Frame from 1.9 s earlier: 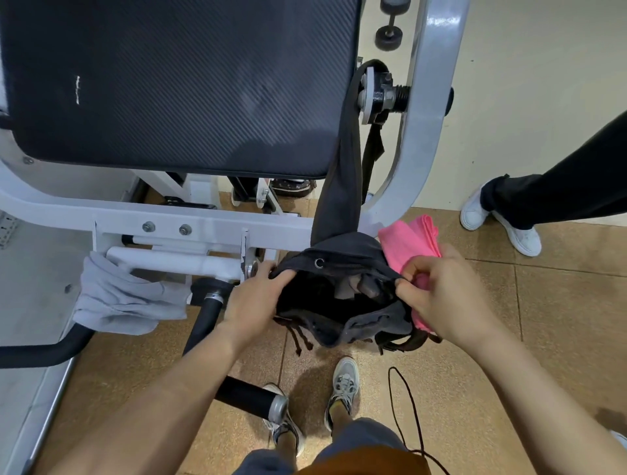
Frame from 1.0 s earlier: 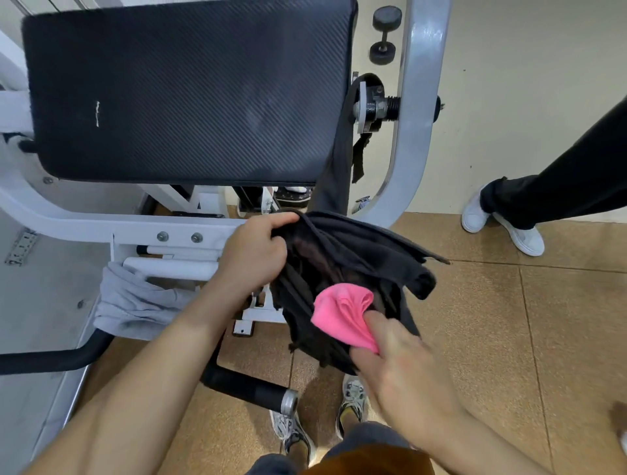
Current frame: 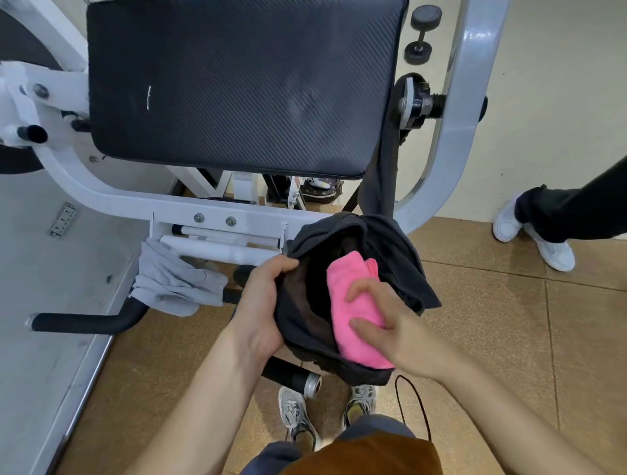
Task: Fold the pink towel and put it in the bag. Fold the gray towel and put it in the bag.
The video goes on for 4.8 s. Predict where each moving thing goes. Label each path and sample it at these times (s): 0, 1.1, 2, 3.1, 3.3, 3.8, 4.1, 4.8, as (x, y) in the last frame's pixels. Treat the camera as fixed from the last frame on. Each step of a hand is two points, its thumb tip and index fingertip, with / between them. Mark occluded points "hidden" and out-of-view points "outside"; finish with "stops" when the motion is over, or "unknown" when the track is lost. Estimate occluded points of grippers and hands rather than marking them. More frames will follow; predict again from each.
black fabric bag: (348, 294) (355, 296) (365, 271) (377, 286) (368, 287) (351, 293) stops
gray towel: (174, 280) (174, 280) (174, 280) (174, 280) (174, 280) (174, 280) (162, 267) (121, 278)
left hand: (306, 266)/(321, 268) (283, 231)/(309, 261) (278, 237)/(289, 252) (260, 288)/(272, 289) (208, 308)/(222, 305) (31, 362)/(58, 347) (95, 314)/(107, 306) (65, 236)/(58, 246)
right hand: (344, 324)/(338, 304) (316, 301)/(325, 309) (453, 256)/(441, 239) (369, 284)/(365, 269) (309, 323)/(305, 313) (117, 348)/(116, 317) (139, 312)/(141, 275) (68, 236)/(86, 245)

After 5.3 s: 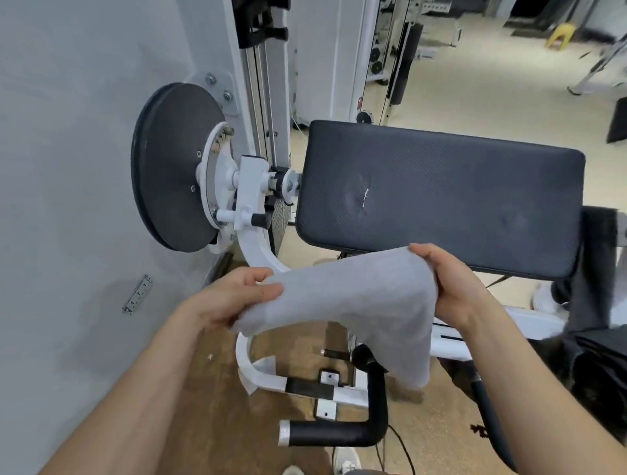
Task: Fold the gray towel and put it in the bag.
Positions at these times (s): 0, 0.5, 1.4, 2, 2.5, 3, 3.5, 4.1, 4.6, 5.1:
gray towel: (362, 299) (360, 274) (405, 206) (397, 209) (392, 203) (399, 202) (390, 200) (395, 191) (418, 197) (423, 208)
left hand: (289, 291)/(281, 300) (270, 239)/(271, 237) (326, 161)/(326, 156) (307, 217)/(305, 210) (310, 216)/(307, 197) (302, 217)/(294, 205) (419, 223)/(424, 214) (520, 158)/(528, 148) (521, 148)/(527, 142) (531, 148)/(543, 147)
right hand: (406, 250)/(397, 256) (469, 197)/(465, 204) (430, 148)/(431, 124) (343, 122)/(340, 124) (338, 116)/(333, 120) (359, 120)/(350, 111) (508, 164)/(519, 157) (508, 178)/(503, 177) (545, 169)/(535, 174) (570, 186)/(579, 190)

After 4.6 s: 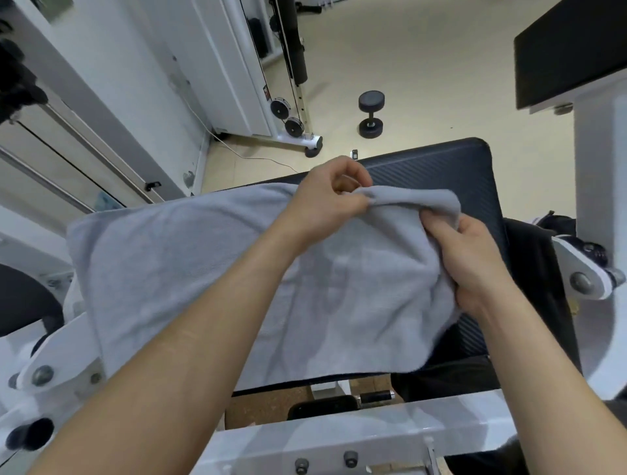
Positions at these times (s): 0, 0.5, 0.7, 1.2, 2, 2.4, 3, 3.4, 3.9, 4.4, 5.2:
gray towel: (274, 284) (309, 274) (320, 283) (327, 285) (316, 296) (306, 276) (333, 264) (356, 268) (344, 271) (291, 300) (262, 350)
left hand: (365, 200)/(369, 187) (400, 166)/(419, 157) (423, 158)/(425, 158) (430, 170)/(447, 154) (145, 268)/(139, 269) (125, 221)/(103, 223) (244, 190)/(248, 181) (308, 201)/(315, 201) (313, 206)/(314, 203) (296, 236)/(304, 228) (262, 245)/(256, 236)
right hand: (417, 214)/(405, 226) (471, 216)/(487, 212) (456, 236)/(480, 228) (445, 238)/(454, 186) (392, 186)/(389, 185) (374, 159)/(375, 124) (236, 243)/(251, 196) (360, 184)/(358, 178) (412, 158)/(422, 152) (306, 240)/(302, 230) (266, 254)/(235, 251)

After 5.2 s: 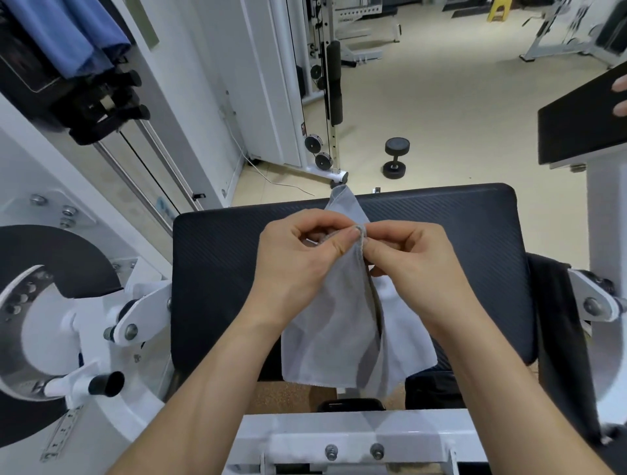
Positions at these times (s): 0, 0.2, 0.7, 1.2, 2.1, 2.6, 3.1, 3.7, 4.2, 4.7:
gray towel: (351, 309) (351, 307) (348, 313) (273, 369) outside (248, 372) (289, 295) (287, 284) stops
left hand: (357, 233)/(357, 226) (356, 229)/(353, 223) (352, 227)/(334, 229) (236, 383)/(229, 384) outside (115, 325)/(116, 319) (194, 213)/(198, 216) (206, 237)/(200, 223) (213, 360)/(212, 349) (206, 370)/(209, 352)
right hand: (358, 241)/(342, 234) (357, 239)/(338, 228) (348, 233)/(332, 230) (281, 254)/(254, 270) (312, 433)/(293, 422) (357, 306)/(350, 319) (356, 200)/(359, 216) (353, 208)/(367, 191) (364, 340)/(373, 335) (352, 364)/(364, 330)

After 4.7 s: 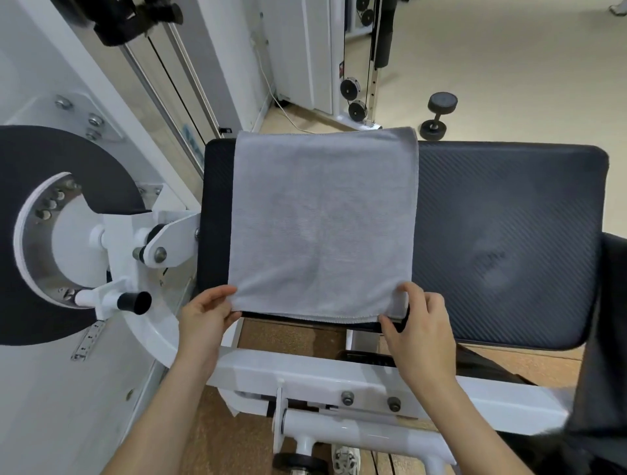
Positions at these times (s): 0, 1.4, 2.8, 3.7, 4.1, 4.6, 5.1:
gray towel: (323, 227) (324, 226) (325, 216) (332, 220) (287, 278) outside (301, 413)
left hand: (231, 303)/(235, 287) (228, 299)/(237, 295) (330, 280)/(333, 271) (342, 259)/(344, 257) (230, 237)/(221, 231) (166, 306)/(132, 321) (254, 414)/(271, 348)
right hand: (381, 320)/(400, 288) (413, 304)/(398, 322) (336, 281)/(343, 252) (345, 289)/(361, 260) (361, 281)/(350, 279) (268, 364)/(276, 301) (197, 371)/(253, 380)

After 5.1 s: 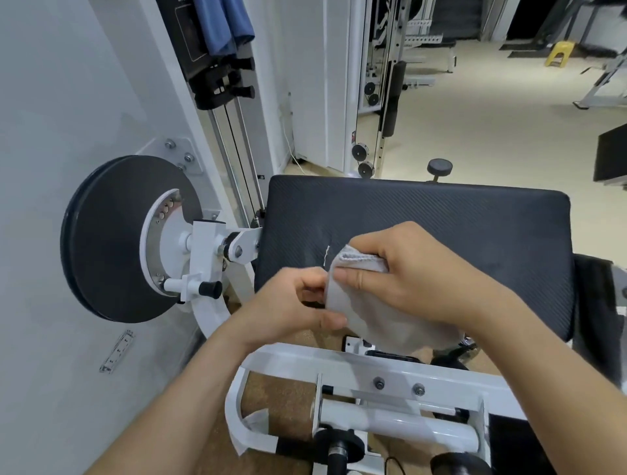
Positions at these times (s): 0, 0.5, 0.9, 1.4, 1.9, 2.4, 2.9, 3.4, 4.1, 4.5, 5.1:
gray towel: (382, 309) (375, 281) (374, 241) (373, 229) (372, 233) (372, 232) (336, 248) (367, 253) (376, 288) (378, 285) (383, 291)
left hand: (348, 318)/(350, 289) (330, 273)/(316, 290) (332, 226)/(327, 216) (348, 221)/(345, 211) (326, 229)/(308, 210) (324, 226)/(315, 225) (281, 221)/(283, 217) (360, 246)/(372, 224) (356, 276)/(346, 283) (358, 264)/(342, 270) (368, 269)/(377, 245)
right hand: (333, 268)/(359, 280) (431, 226)/(441, 245) (435, 210)/(436, 220) (395, 221)/(400, 202) (394, 232)/(397, 206) (394, 229)/(396, 204) (344, 263)/(335, 243) (383, 240)/(383, 255) (376, 260)/(380, 256) (385, 256)/(396, 257) (385, 270)/(396, 258)

